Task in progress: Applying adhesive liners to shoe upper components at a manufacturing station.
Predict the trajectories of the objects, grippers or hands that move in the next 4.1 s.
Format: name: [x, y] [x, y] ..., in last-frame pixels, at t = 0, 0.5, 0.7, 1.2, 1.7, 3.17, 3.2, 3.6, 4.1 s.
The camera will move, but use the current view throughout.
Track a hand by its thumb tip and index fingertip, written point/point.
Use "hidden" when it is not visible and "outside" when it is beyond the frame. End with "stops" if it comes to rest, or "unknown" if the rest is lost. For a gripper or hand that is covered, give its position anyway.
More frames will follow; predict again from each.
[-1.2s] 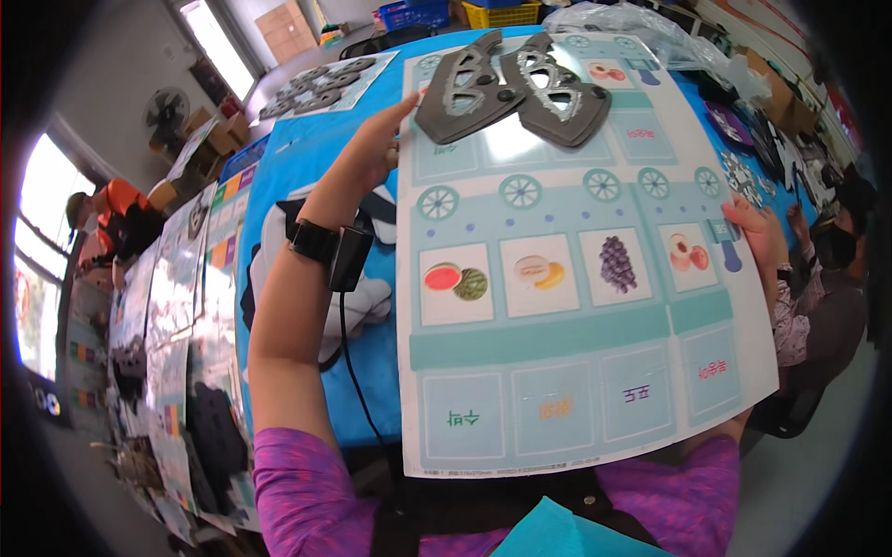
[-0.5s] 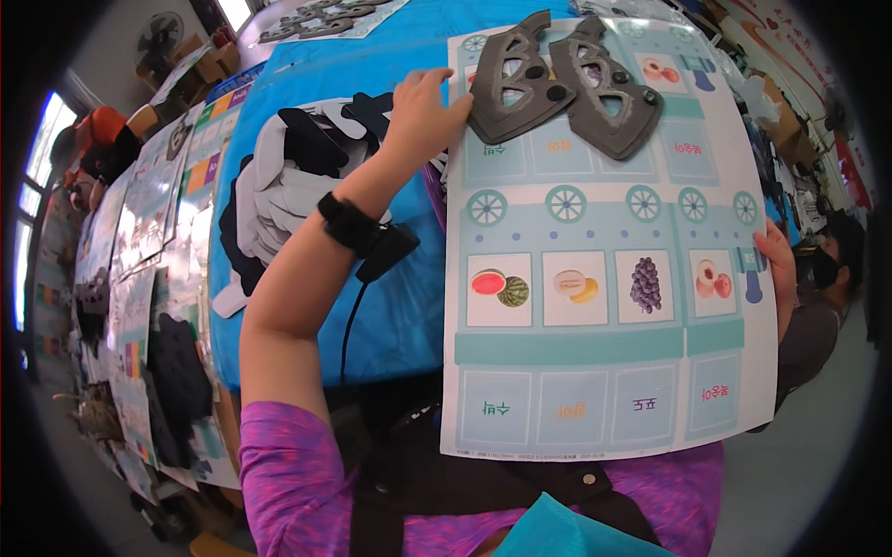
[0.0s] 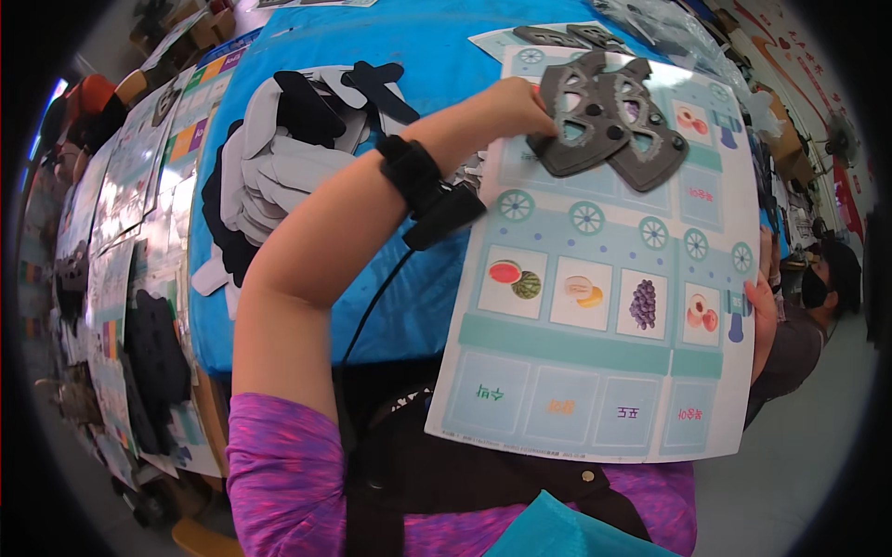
laminated fruit train poster: [613, 251] [645, 236] [714, 268] [736, 293] [692, 271] [723, 192] [719, 183] [467, 92] [105, 295]
gray cutout shoe upper piece: [578, 118] [582, 60] [532, 56] [602, 119] hidden hidden hidden hidden hidden
gray cutout shoe upper piece: [644, 128] [695, 131] [768, 182] [802, 205] [757, 170] hidden hidden hidden hidden
left hand: [557, 144]/[533, 117] [557, 61]/[552, 48] [515, 41]/[504, 27] [600, 127]/[593, 119] [632, 99]/[624, 92] [526, 46]/[526, 65] [534, 42]/[546, 73] [256, 364]/[293, 252] [130, 424]/[123, 404]
right hand: [740, 281]/[720, 258] [746, 304]/[730, 279] [771, 339]/[759, 313] [783, 366]/[773, 339] [777, 325]/[763, 296] [768, 326]/[756, 301] [765, 321]/[752, 296] [649, 216]/[638, 192] [494, 286]/[461, 262]

